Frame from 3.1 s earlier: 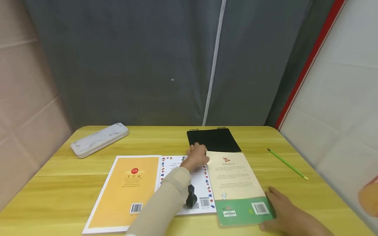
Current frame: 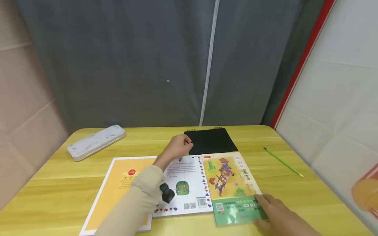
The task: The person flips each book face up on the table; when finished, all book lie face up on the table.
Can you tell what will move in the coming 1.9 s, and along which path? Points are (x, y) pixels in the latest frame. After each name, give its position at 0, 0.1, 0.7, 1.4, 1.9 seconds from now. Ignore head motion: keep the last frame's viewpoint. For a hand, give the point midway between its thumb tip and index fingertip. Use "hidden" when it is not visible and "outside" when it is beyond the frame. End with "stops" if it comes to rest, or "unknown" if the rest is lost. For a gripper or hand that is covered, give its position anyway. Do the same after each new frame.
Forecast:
left hand: (191, 145) (182, 147) (161, 163) (160, 163) (162, 151)
right hand: (253, 212) (252, 212) (244, 207) (203, 201) (206, 199)

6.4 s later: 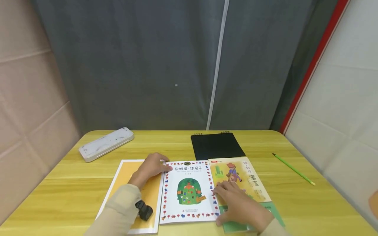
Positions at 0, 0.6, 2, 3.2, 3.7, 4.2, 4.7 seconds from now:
thick orange book with colorful front cover: (133, 195) (133, 195) (132, 194) (131, 189) (133, 187) (139, 178) (144, 179)
left hand: (169, 166) (128, 161) (123, 165) (119, 152) (123, 155) (144, 162) unknown
right hand: (214, 211) (214, 210) (155, 218) (158, 218) (146, 206) (128, 194) (130, 194)

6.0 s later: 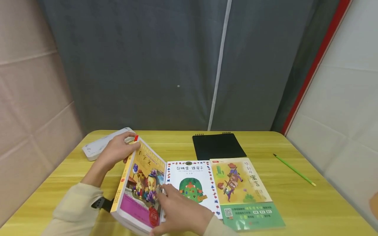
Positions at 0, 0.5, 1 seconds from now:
thick orange book with colorful front cover: (141, 184) (137, 187) (132, 194)
left hand: (136, 141) (130, 146) (121, 158)
right hand: (148, 214) (156, 222) (154, 223)

